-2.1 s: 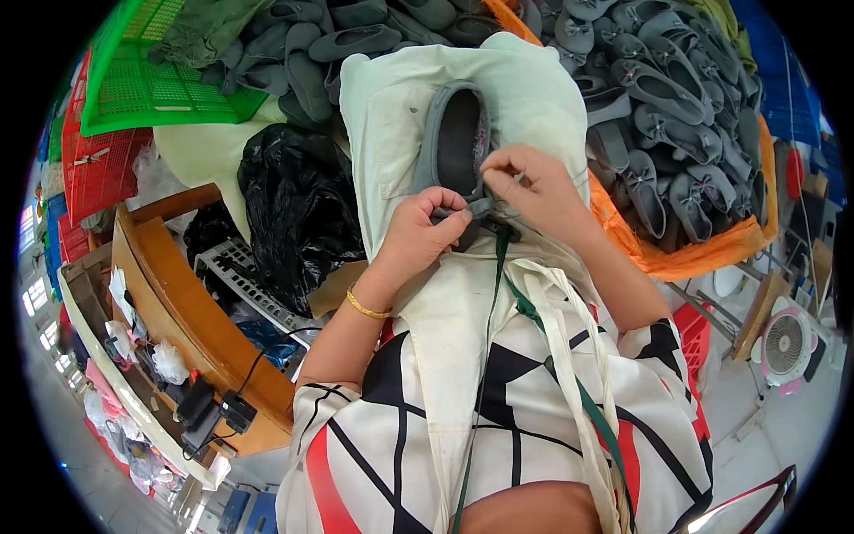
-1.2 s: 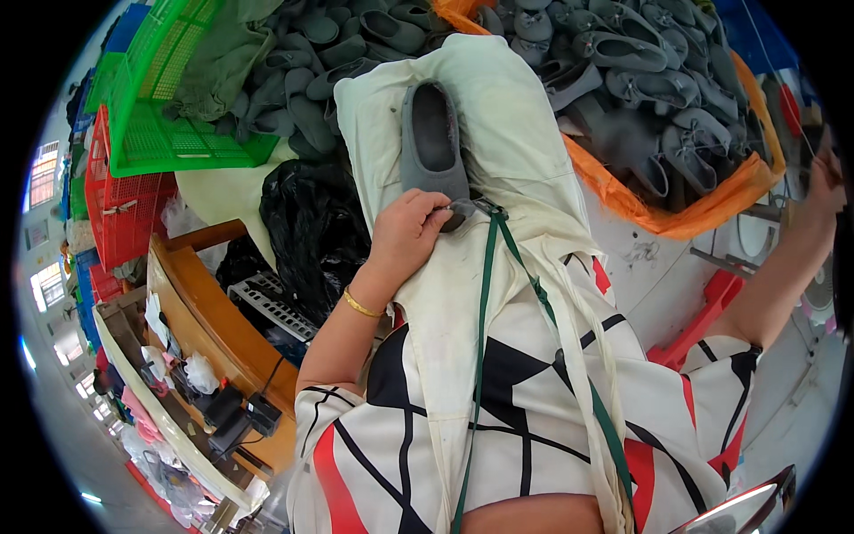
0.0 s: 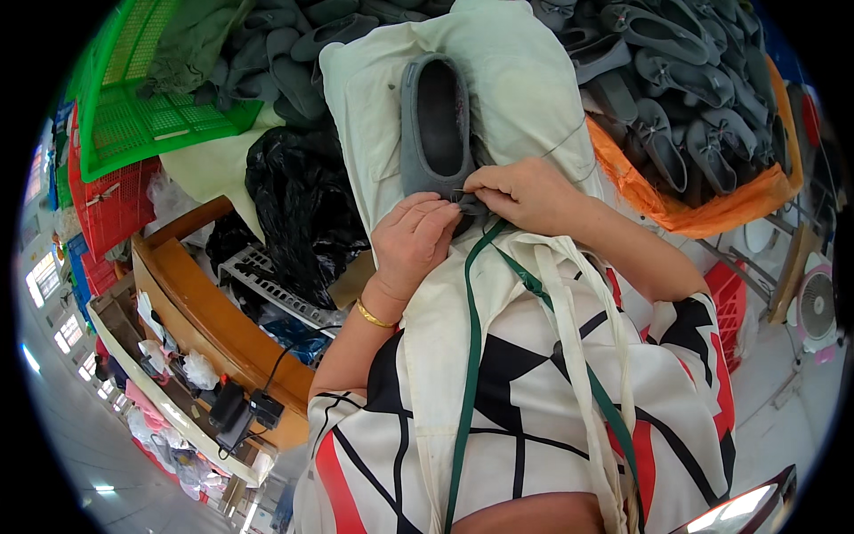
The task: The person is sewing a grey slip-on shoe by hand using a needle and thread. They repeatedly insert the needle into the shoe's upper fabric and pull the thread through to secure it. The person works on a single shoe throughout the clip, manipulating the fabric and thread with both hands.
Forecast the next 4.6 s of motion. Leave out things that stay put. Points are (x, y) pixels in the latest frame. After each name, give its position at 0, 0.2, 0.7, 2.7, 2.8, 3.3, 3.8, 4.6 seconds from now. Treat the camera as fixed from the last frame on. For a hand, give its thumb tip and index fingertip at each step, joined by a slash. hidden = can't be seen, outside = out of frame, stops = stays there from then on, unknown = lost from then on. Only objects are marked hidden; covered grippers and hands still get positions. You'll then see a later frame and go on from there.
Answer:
sewing needle with thread: (463, 191) (463, 191) (460, 190) hidden (552, 23) (462, 200) (459, 199) (451, 189)
left hand: (453, 212)/(452, 209) (453, 212)/(452, 208) (455, 213)/(453, 208) (450, 208)/(446, 194) stops

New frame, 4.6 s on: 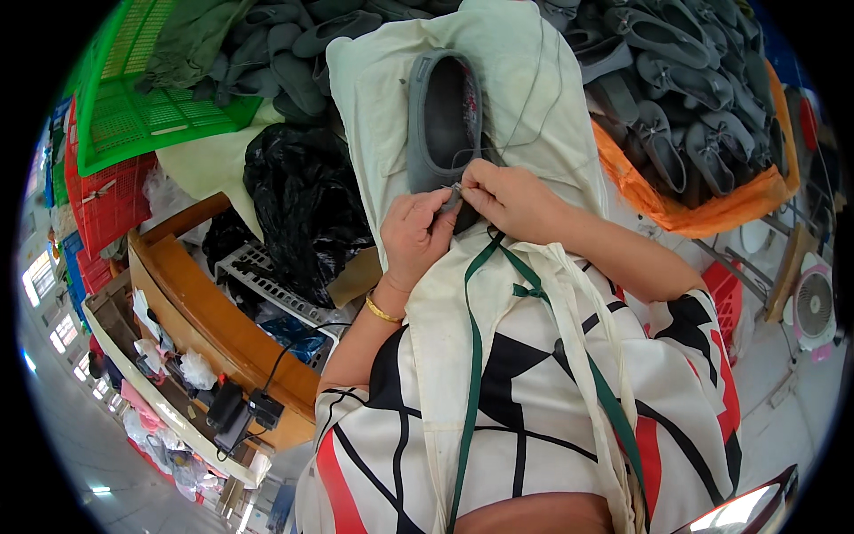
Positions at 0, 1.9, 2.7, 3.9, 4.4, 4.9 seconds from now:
grey slip-on shoe with bow: (444, 135) (457, 133) (441, 130) (349, 149) (408, 149) (399, 140)
sewing needle with thread: (459, 186) hidden (450, 136) (638, 43) (423, 59) (395, 116)
left hand: (453, 205)/(449, 193) (454, 205)/(455, 191) (449, 205)/(450, 193) (280, 103)/(292, 77) (385, 126)/(370, 125) (389, 135)/(376, 121)

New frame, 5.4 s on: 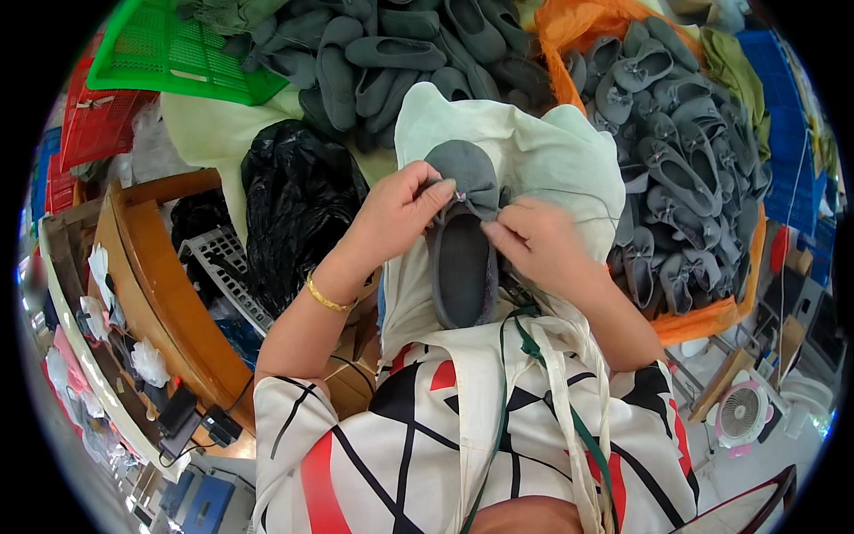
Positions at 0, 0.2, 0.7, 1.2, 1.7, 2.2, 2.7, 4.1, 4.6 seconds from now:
sewing needle with thread: (482, 222) (534, 168) (517, 255) (599, 285) (552, 257) (473, 213) (470, 210) (464, 202) (460, 183)
left hand: (449, 190)/(441, 196) (457, 178)/(450, 190) (448, 174)/(439, 182) (465, 206)/(461, 190) (476, 187)/(446, 183) (457, 195)/(444, 198) (457, 195)/(445, 198) (449, 185)/(449, 192) (451, 186)/(451, 191)
right hand: (489, 233)/(512, 231) (527, 172)/(542, 181) (578, 222)/(566, 262) (592, 288)/(599, 285) (562, 261)/(555, 248) (483, 222)/(478, 226) (482, 222)/(479, 221) (475, 215)/(474, 206) (472, 189)/(476, 184)

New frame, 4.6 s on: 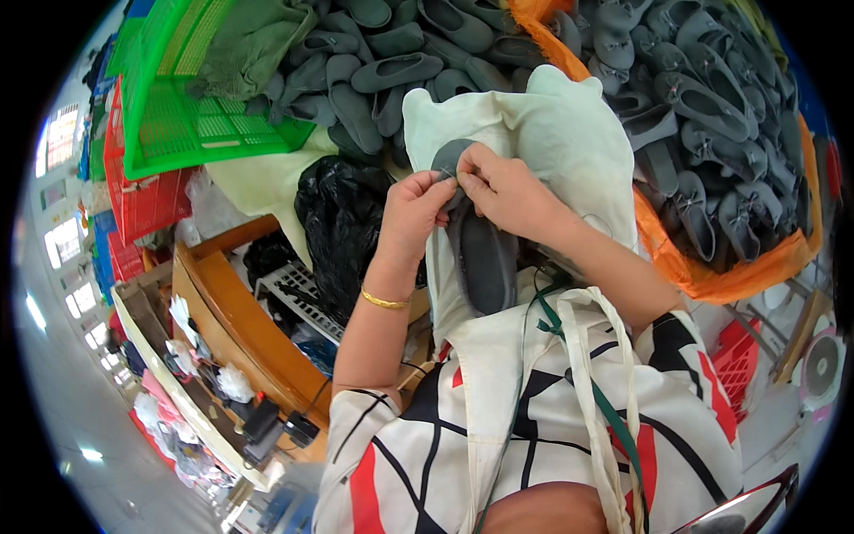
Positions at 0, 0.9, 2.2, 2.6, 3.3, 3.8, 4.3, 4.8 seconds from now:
grey slip-on shoe with bow: (479, 231) (482, 229) (476, 239) (476, 238) (509, 278) (515, 270) (515, 270) (511, 263)
sewing needle with thread: (455, 175) (808, 205) (490, 159) (511, 229) (584, 274) (694, 257) (523, 227) (569, 196)
left hand: (451, 180)/(454, 184) (458, 176)/(456, 182) (454, 199)/(452, 172) (470, 188)/(491, 163) (546, 236)/(526, 247) (520, 227)/(520, 234) (517, 248)/(510, 250) (501, 227)/(501, 234)
right hand: (467, 177)/(471, 171) (809, 178)/(809, 169) (490, 138)/(491, 176) (540, 207)/(533, 248) (592, 273)/(603, 273) (696, 287)/(698, 279) (540, 229)/(541, 227) (580, 187)/(580, 191)

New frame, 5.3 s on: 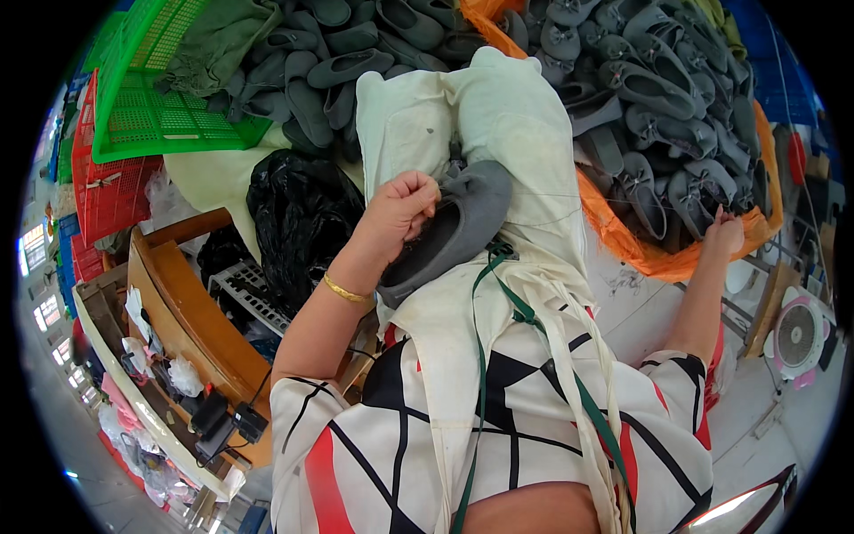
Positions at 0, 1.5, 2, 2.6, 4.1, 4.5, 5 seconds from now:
grey slip-on shoe with bow: (450, 230) (464, 221) (464, 225) (456, 222) (447, 228) stops
sewing needle with thread: (721, 211) (486, 229) (471, 177) (543, 147) hidden (491, 160) (588, 223)
left hand: (434, 185)/(433, 195) (483, 202)/(475, 215) (461, 198)/(461, 201) (456, 190)/(453, 187) (463, 172)/(459, 169) (456, 171)/(451, 170) (455, 167)/(449, 165)
right hand: (738, 215)/(732, 213) (491, 244)/(497, 234) (486, 183)/(488, 182) (548, 140)/(544, 138) unknown

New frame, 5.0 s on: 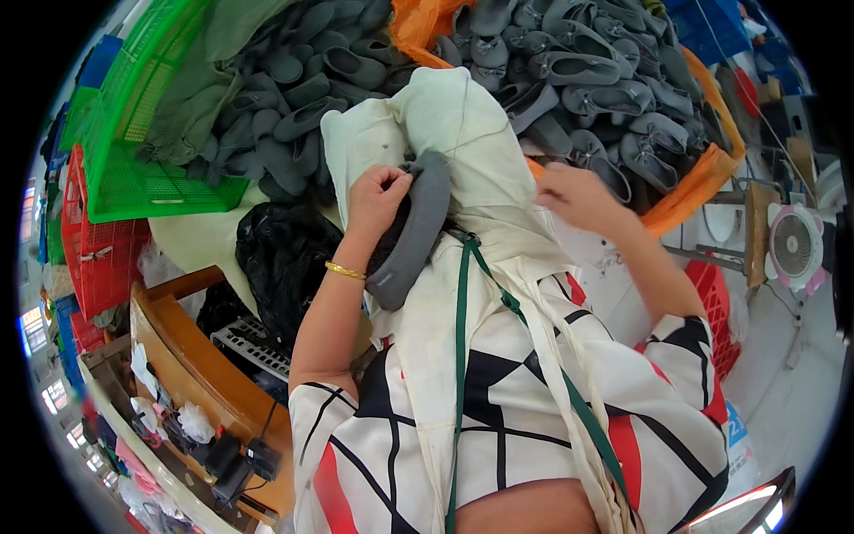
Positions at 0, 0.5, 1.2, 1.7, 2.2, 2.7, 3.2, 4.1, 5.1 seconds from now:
grey slip-on shoe with bow: (411, 230) (413, 224) (414, 229) (413, 226) (412, 222) (421, 225) (401, 211) (425, 218) hidden
sewing needle with thread: (539, 194) hidden hidden hidden hidden (524, 154) (734, 191) (519, 191) (431, 143)
small dark scissors on green strap: (462, 235) (458, 226) (434, 173) (426, 175) (466, 231) stops
left hand: (409, 178)/(404, 179) (410, 172)/(408, 176) (413, 175)/(415, 179) (412, 174)/(415, 179) (410, 176)/(413, 177) (433, 210)/(434, 207) (411, 233)/(416, 227) (441, 244)/(419, 246) (470, 199)/(470, 181)
right hand: (547, 205)/(550, 199) (451, 241)/(476, 228) (437, 190)/(450, 176) (431, 186)/(445, 178) (450, 196)/(457, 178) (530, 156)/(526, 157) (746, 193)/(744, 191) (535, 202)/(529, 197) (441, 155)/(431, 128)

